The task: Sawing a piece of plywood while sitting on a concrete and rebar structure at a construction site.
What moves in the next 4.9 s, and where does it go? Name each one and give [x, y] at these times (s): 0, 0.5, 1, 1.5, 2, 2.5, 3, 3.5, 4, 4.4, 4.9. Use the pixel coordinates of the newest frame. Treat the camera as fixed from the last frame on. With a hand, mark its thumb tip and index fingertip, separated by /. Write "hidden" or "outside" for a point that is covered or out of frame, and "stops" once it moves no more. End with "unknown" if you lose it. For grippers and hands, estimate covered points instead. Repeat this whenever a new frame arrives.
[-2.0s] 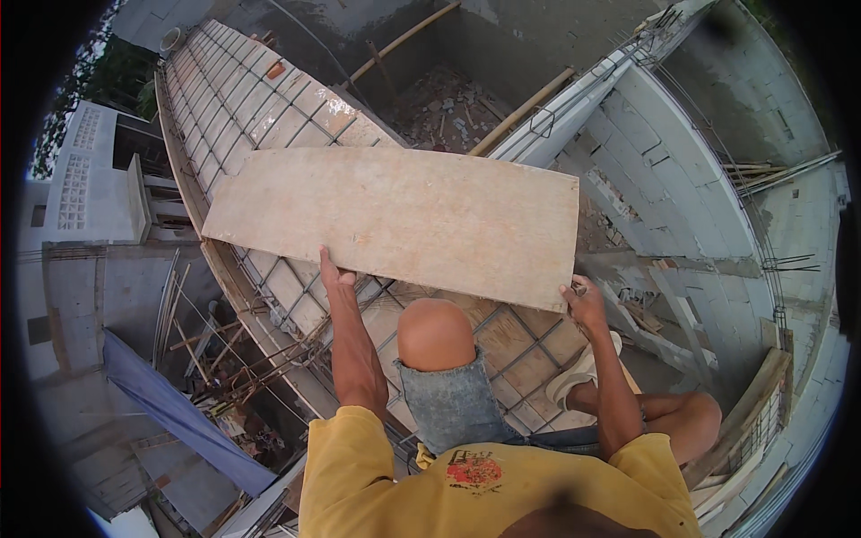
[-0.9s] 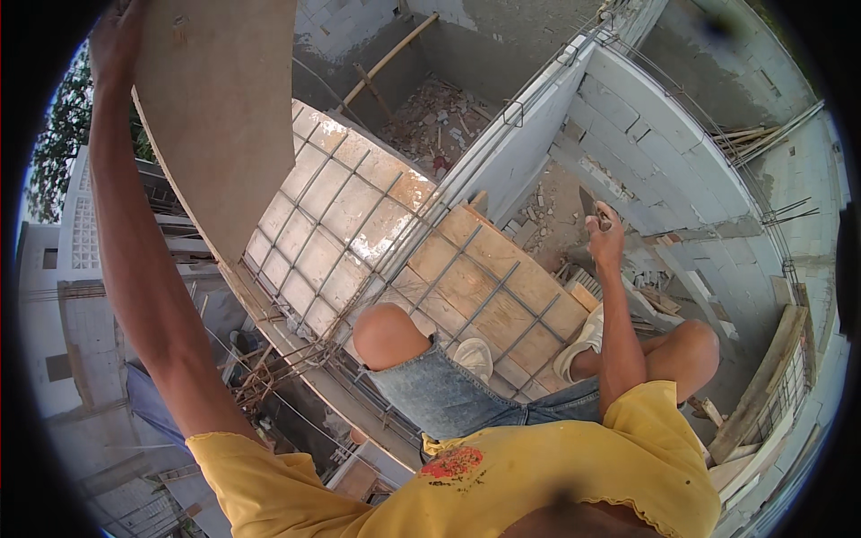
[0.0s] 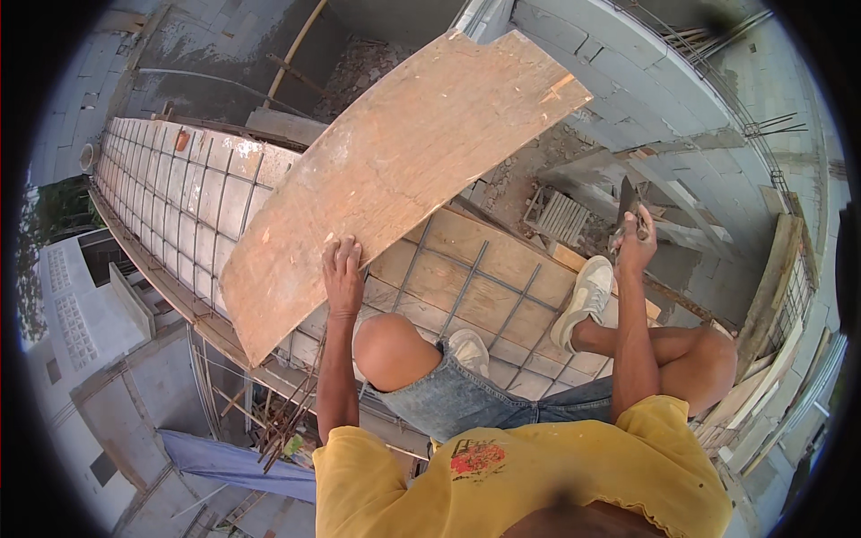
notched plywood board: [383, 175] [407, 255] [404, 257] [390, 258] [400, 256] [404, 253] [399, 253] [402, 249] [402, 242] stops
hand saw: [628, 207] [650, 197] [581, 269] [567, 280] [580, 274] [583, 274] [579, 279] [576, 272] [573, 268] [577, 257] [580, 287]
left hand: [356, 265]/[358, 245] [364, 327]/[365, 298] [438, 263]/[408, 214] [424, 252]/[404, 212] [432, 261]/[402, 210] [427, 259]/[398, 206] [409, 254]/[390, 206] [481, 177]/[472, 146] [479, 162]/[468, 138] [491, 215]/[467, 179] [499, 249]/[472, 194]
right hand: [631, 214]/[639, 207] [646, 223]/[657, 213] [590, 322]/[609, 296] [576, 336]/[597, 310] [598, 333]/[610, 310] [597, 335]/[612, 310] [588, 333]/[601, 309] [594, 330]/[602, 307] [586, 329]/[599, 302] [592, 312]/[607, 282] [606, 367]/[620, 341]

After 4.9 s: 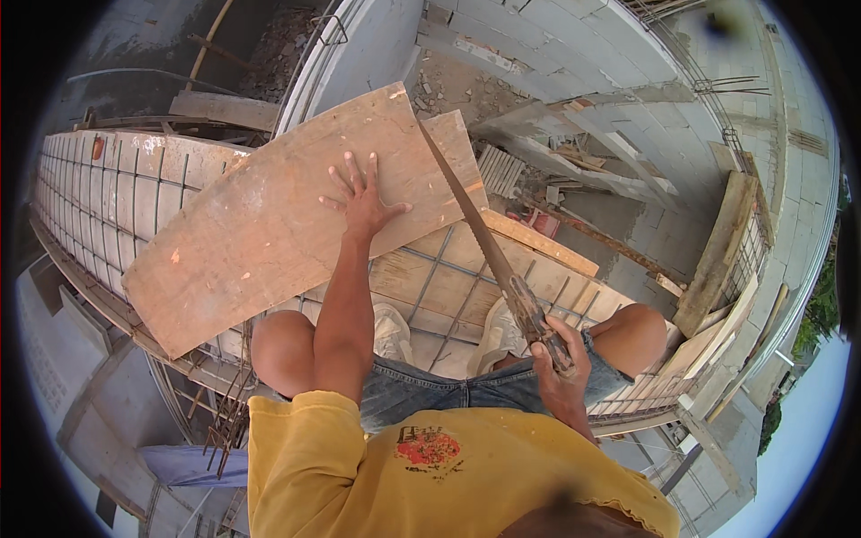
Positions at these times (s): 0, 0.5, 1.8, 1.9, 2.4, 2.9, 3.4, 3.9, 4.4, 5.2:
notched plywood board: [307, 215] hidden hidden hidden hidden hidden [299, 213] [298, 209] [297, 204] [286, 208]
hand saw: [492, 252] [474, 230] [441, 115] [437, 113] [431, 113] [431, 109] [422, 105] [409, 89] [420, 97] [480, 237]
right hand: [530, 342]/[545, 312] [502, 293]/[513, 268] [456, 181]/[466, 162] [451, 169]/[462, 150] [446, 161]/[457, 141] [440, 136]/[448, 119] [435, 132]/[445, 113] [412, 110]/[425, 90] [435, 121]/[450, 99] [513, 329]/[524, 302]

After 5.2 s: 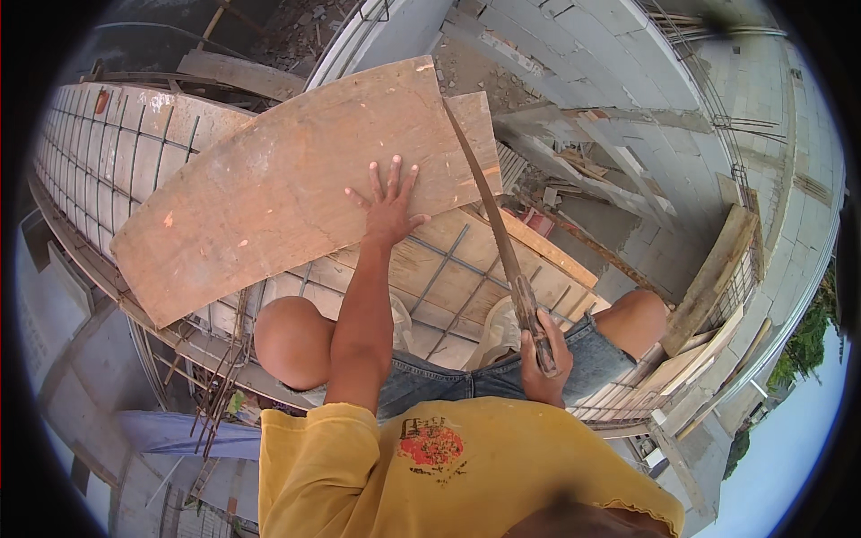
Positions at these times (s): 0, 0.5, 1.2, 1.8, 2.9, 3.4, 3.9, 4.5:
notched plywood board: [304, 186] [306, 183] [309, 179] [297, 187] hidden [307, 181] [314, 178] [329, 184]
hand saw: [503, 242] [512, 236] [481, 133] [496, 209] [503, 223] [449, 103] [462, 98] [459, 94]
right hand: [525, 334]/[538, 310] [540, 296]/[552, 264] [483, 160]/[496, 136] [503, 291]/[521, 254] [522, 319]/[539, 288] [445, 120]/[460, 99] [430, 125]/[447, 99] [434, 123]/[453, 101]

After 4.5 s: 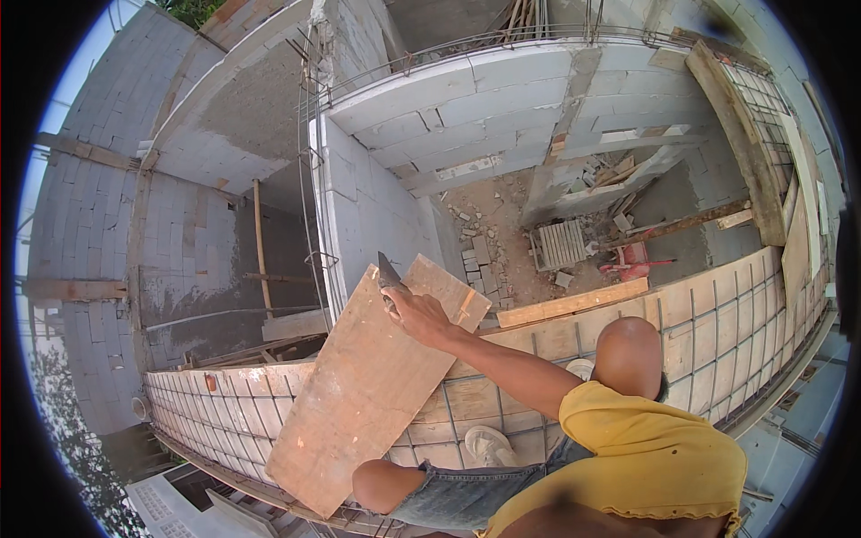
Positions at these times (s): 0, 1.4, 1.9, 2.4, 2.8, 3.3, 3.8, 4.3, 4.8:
hand saw: [389, 278] [391, 279] [388, 279] [390, 278] [388, 281] [457, 335] [453, 333] [449, 328] [443, 331]
left hand: [434, 521]/[443, 508] [434, 488]/[433, 473] [352, 419]/[331, 394] [411, 356]/[378, 331] [438, 350]/[385, 345] [440, 345]/[386, 344] [448, 355]/[394, 350] [448, 353]/[393, 349] unknown
right hand: [391, 308]/[390, 286] [393, 309]/[391, 290] [390, 310]/[388, 291] [395, 306]/[394, 285] [397, 307]/[395, 284] [514, 376]/[510, 349] [496, 370]/[491, 345] [485, 361]/[484, 338] [483, 361]/[476, 337]

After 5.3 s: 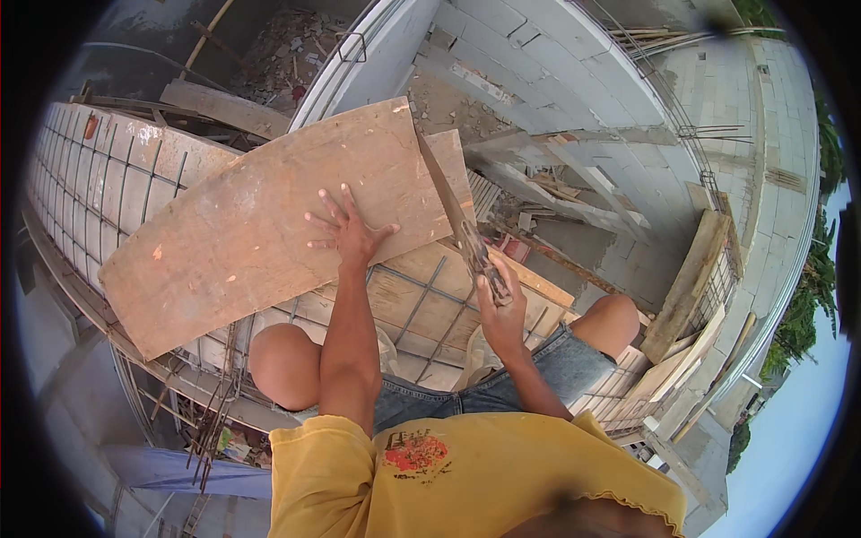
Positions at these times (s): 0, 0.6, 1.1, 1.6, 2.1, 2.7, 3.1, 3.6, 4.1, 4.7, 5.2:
hand saw: [461, 223] [477, 264] [478, 266] [474, 261] [461, 187] [457, 159] [470, 246] [474, 246] [477, 264] [481, 253] [461, 219]
right hand: [480, 278]/[489, 256] [513, 350]/[522, 326] [510, 357]/[521, 333] [501, 336]/[512, 313] [464, 224]/[483, 194] [453, 181]/[468, 161] [491, 322]/[506, 299] [501, 330]/[513, 306] [495, 349]/[512, 327] [497, 346]/[518, 315] [466, 267]/[481, 248]

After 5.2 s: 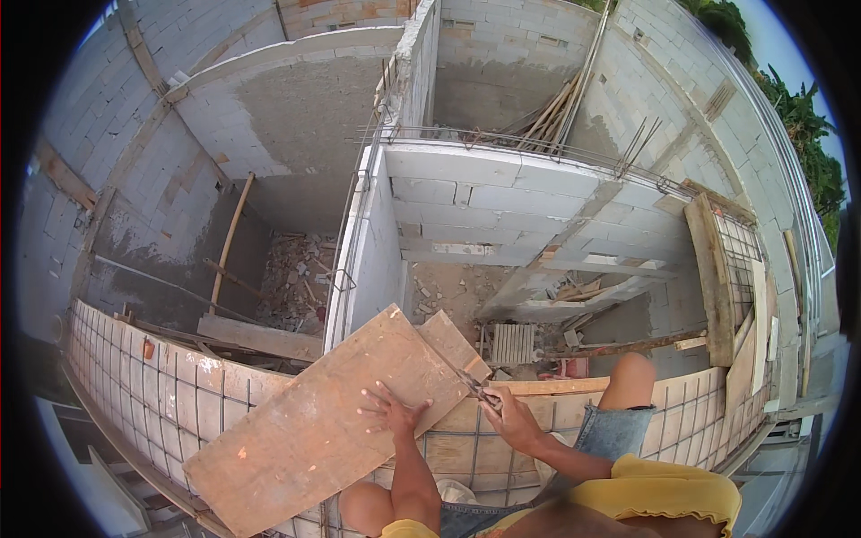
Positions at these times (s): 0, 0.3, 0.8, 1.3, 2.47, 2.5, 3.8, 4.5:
hand saw: [464, 377] [445, 344] [456, 360] [466, 378] [456, 373] [469, 379] [476, 388] [446, 351]
right hand: [484, 407]/[489, 389] [455, 360]/[462, 345] [473, 385]/[480, 367] [491, 411]/[497, 393] [475, 389]/[476, 370] [498, 411]/[498, 393] [513, 427]/[510, 410] [455, 368]/[455, 353]

